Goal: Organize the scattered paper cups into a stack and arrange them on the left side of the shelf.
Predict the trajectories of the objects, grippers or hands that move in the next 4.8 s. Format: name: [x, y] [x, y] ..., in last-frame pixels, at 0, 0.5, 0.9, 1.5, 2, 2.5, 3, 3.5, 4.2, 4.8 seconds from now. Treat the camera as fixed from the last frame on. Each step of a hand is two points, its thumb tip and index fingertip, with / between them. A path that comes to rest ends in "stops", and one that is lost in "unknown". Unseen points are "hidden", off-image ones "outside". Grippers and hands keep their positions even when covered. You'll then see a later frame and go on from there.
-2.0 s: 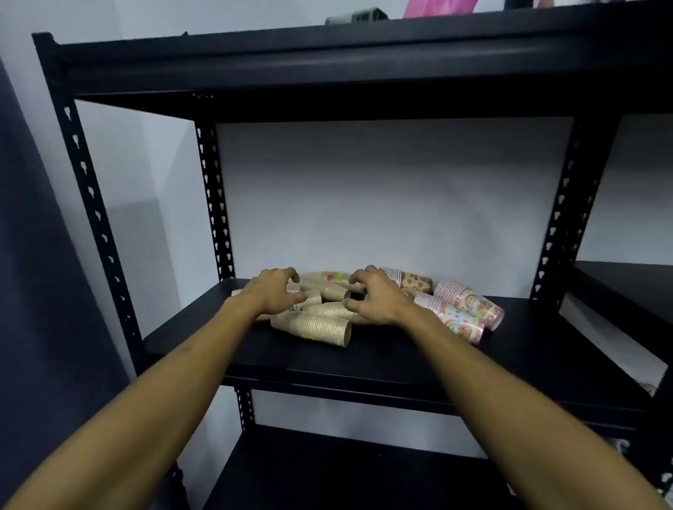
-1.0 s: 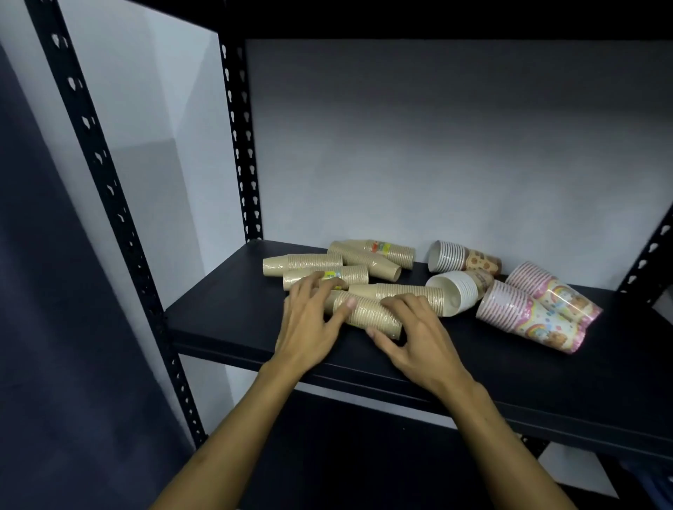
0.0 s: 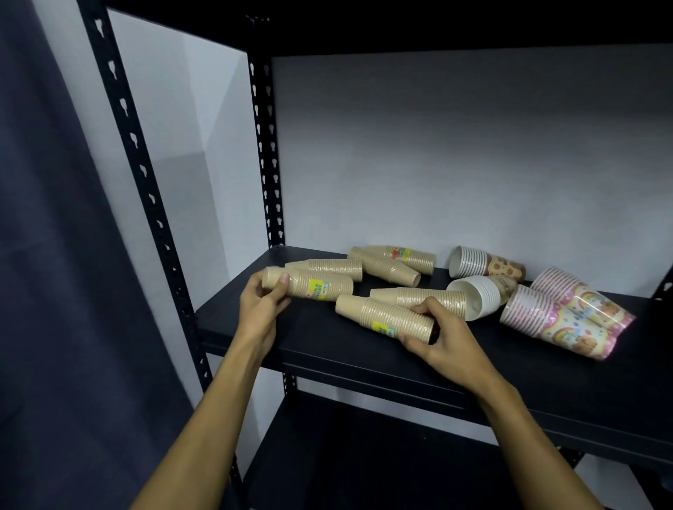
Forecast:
stack of tan paper cups: [386, 319] [386, 290] [384, 292] [394, 293] [390, 291] [388, 292] [383, 293] [368, 295] [271, 274] [269, 266]
stack of tan paper cups: [308, 284] [320, 288] [325, 288] [340, 291] [342, 290] [343, 291] [345, 291] [336, 295] [241, 277] [240, 270]
left hand: [286, 278]/[282, 272] [322, 264]/[315, 245] [340, 313]/[325, 280] [347, 333]/[340, 292] [358, 337]/[337, 296] [351, 335]/[336, 296] [353, 332]/[335, 297] [344, 336]/[327, 302] [250, 314]/[234, 285] [250, 305]/[230, 281]
right hand: [400, 339]/[413, 322] [391, 323]/[411, 306] [385, 323]/[393, 292] [373, 331]/[399, 297] [379, 330]/[393, 299] [387, 328]/[391, 306] [380, 328]/[382, 306] [370, 329]/[366, 306] [269, 305]/[276, 281] [270, 295]/[275, 275]

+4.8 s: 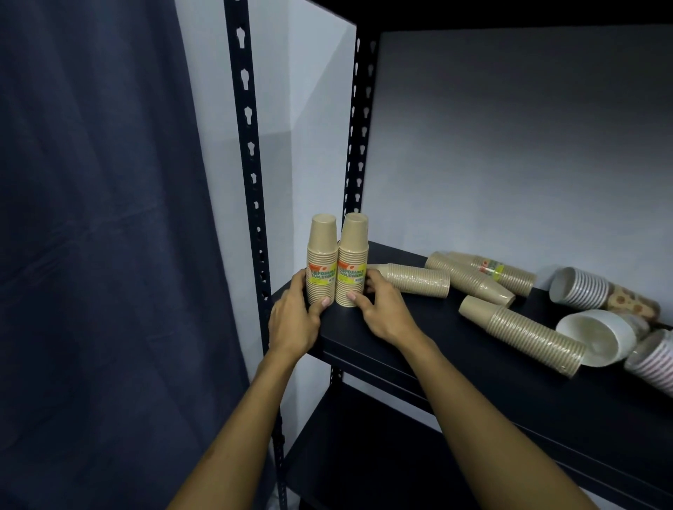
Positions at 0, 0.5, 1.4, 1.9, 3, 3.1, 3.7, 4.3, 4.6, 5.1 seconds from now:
stack of tan paper cups: [410, 279] [410, 279] [410, 279] [428, 286] [462, 319] [472, 311] [526, 312] [513, 310] stops
stack of tan paper cups: [522, 335] [522, 335] [505, 324] [502, 322] [502, 323] [505, 317] [530, 313] [524, 312] stops
left hand: [327, 298]/[309, 271] [331, 301]/[303, 269] [430, 337]/[417, 310] [444, 284]/[434, 279] [458, 306]/[425, 286] [461, 309]/[433, 287] [494, 337]/[485, 286] [481, 336]/[475, 308] [507, 343]/[481, 302] [496, 343]/[474, 290]
right hand: [349, 292]/[355, 270] [356, 304]/[366, 285] [514, 349]/[526, 329] [523, 345]/[545, 318] [519, 339]/[536, 325] [522, 336]/[537, 323] [514, 349]/[536, 324] [515, 352]/[534, 327] [512, 350]/[530, 323] [514, 350]/[532, 318]

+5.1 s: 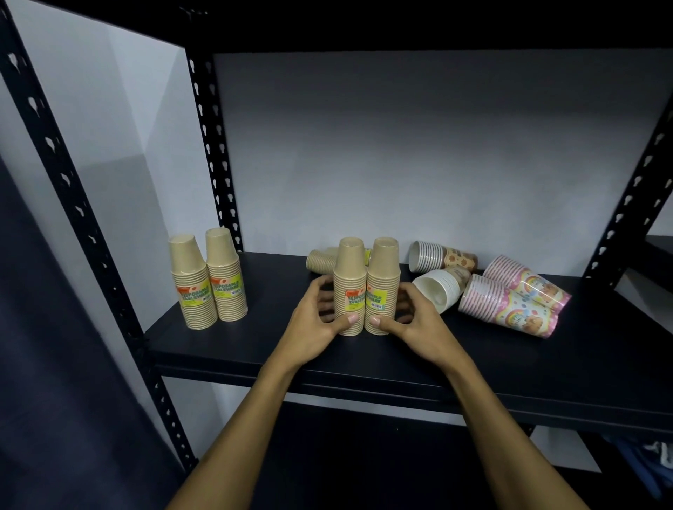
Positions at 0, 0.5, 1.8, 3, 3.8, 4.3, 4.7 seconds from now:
stack of tan paper cups: [349, 286] [347, 286] [349, 286] [286, 280] [252, 263] stops
stack of tan paper cups: [382, 286] [379, 285] [377, 286] [316, 277] [278, 258] stops
stack of tan paper cups: [321, 262] [321, 262] [321, 262] [321, 262] [321, 262] [321, 262] [356, 267]
left hand: [359, 317]/[338, 276] [343, 313]/[342, 291] [354, 318]/[344, 291] [285, 247]/[283, 229] [248, 232]/[246, 217] [263, 222]/[255, 195] [357, 253]/[343, 238]
right hand: [372, 319]/[384, 288] [381, 321]/[384, 294] [376, 320]/[379, 288] [311, 245]/[305, 227] [268, 231]/[265, 216] [280, 242]/[294, 218] [376, 252]/[377, 235]

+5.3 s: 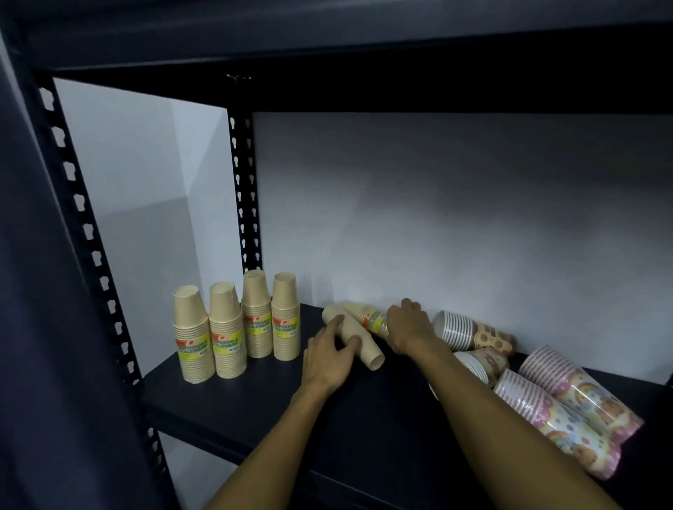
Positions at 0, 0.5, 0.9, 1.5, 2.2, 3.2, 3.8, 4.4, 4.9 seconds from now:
stack of tan paper cups: [354, 336] [347, 343] [340, 358] [332, 357] [297, 374] [317, 346] [331, 353] [336, 351] [331, 347]
stack of tan paper cups: [373, 320] [367, 333] [370, 354] [375, 362] [372, 363] [373, 356] [373, 356] [382, 357] [382, 356]
left hand: [359, 334]/[341, 313] [357, 352]/[331, 317] [354, 365]/[328, 329] [339, 372]/[315, 342] [289, 400]/[285, 357] [334, 364]/[315, 325] [341, 395]/[332, 343] [337, 399]/[328, 356] [335, 399]/[324, 346]
right hand: [393, 335]/[394, 315] [376, 351]/[379, 334] [370, 386]/[380, 364] [372, 385]/[388, 369] [371, 386]/[394, 377] [380, 388]/[389, 359] [360, 407]/[379, 365] [365, 400]/[384, 372] [365, 398]/[385, 366]

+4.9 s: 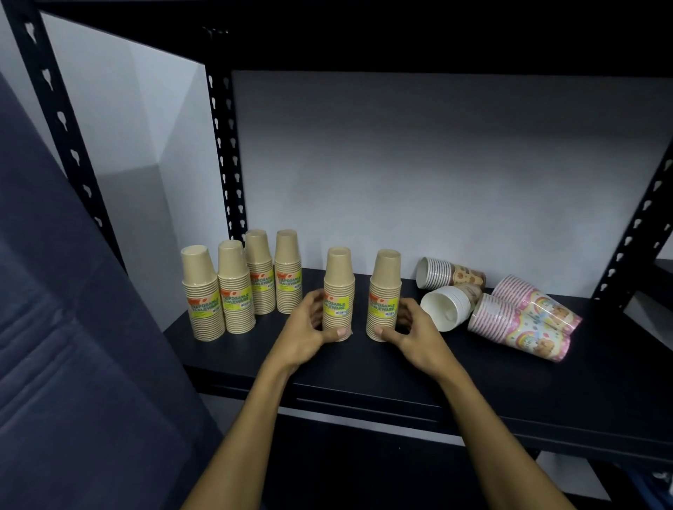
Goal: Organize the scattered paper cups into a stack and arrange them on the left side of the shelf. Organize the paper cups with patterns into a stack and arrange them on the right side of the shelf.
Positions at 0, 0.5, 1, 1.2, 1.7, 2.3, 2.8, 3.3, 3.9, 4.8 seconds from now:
stack of tan paper cups: [338, 293] [338, 293] [336, 293] [334, 294] [330, 296] [336, 297] [285, 301] [265, 292] stops
stack of tan paper cups: [384, 295] [382, 295] [380, 295] [377, 296] [372, 295] [378, 296] [326, 294] [305, 285] stops
left hand: [348, 336]/[329, 294] [352, 334]/[335, 302] [352, 334]/[334, 305] [355, 335]/[334, 306] [359, 337]/[335, 306] [349, 264]/[349, 244] [291, 267]/[285, 247] [273, 262]/[268, 240] [396, 303]/[383, 280] [455, 356]/[416, 317]
right hand: [374, 331]/[386, 303] [377, 331]/[383, 307] [377, 329]/[382, 304] [377, 330]/[382, 300] [375, 330]/[382, 300] [379, 270]/[377, 242] [330, 265]/[325, 242] [307, 263]/[313, 238] [398, 343]/[392, 325] [531, 365]/[545, 356]

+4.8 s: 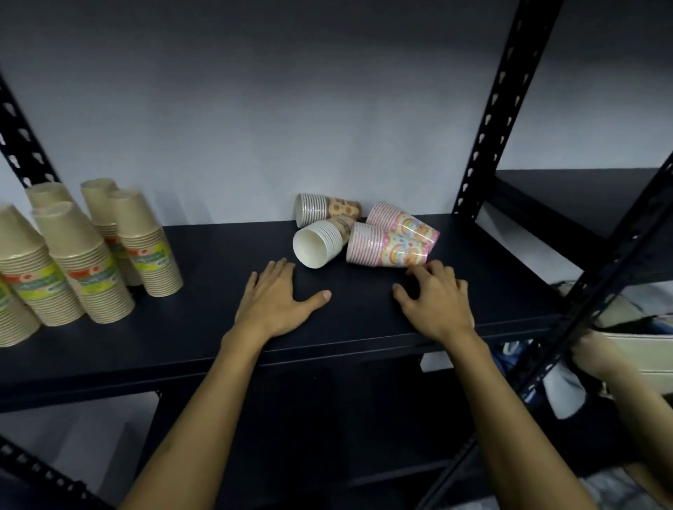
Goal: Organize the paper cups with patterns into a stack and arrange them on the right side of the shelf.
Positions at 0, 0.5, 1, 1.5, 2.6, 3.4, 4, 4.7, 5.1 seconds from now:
brown patterned cup stack: [324, 241] [324, 241] [330, 239] [325, 242] [420, 248] [428, 248] [433, 248] [441, 247] [436, 242]
pink patterned cup stack: [387, 247] [387, 247] [388, 248] [392, 249] [470, 251] [463, 248] [462, 247] [468, 246] [470, 229]
left hand: [328, 291]/[292, 260] [332, 293]/[296, 263] [342, 226]/[300, 204] [333, 245]/[309, 235] [431, 284]/[407, 235] [434, 279]/[410, 241] [433, 279]/[413, 240] [440, 270]/[399, 231] [393, 236]/[397, 193]
right hand: [396, 285]/[409, 273] [404, 280]/[425, 270] [399, 274]/[434, 234] [405, 272]/[425, 252] [466, 237]/[483, 205] [463, 270]/[472, 244] [458, 271]/[472, 238] [469, 260]/[489, 231] [449, 221]/[459, 196]

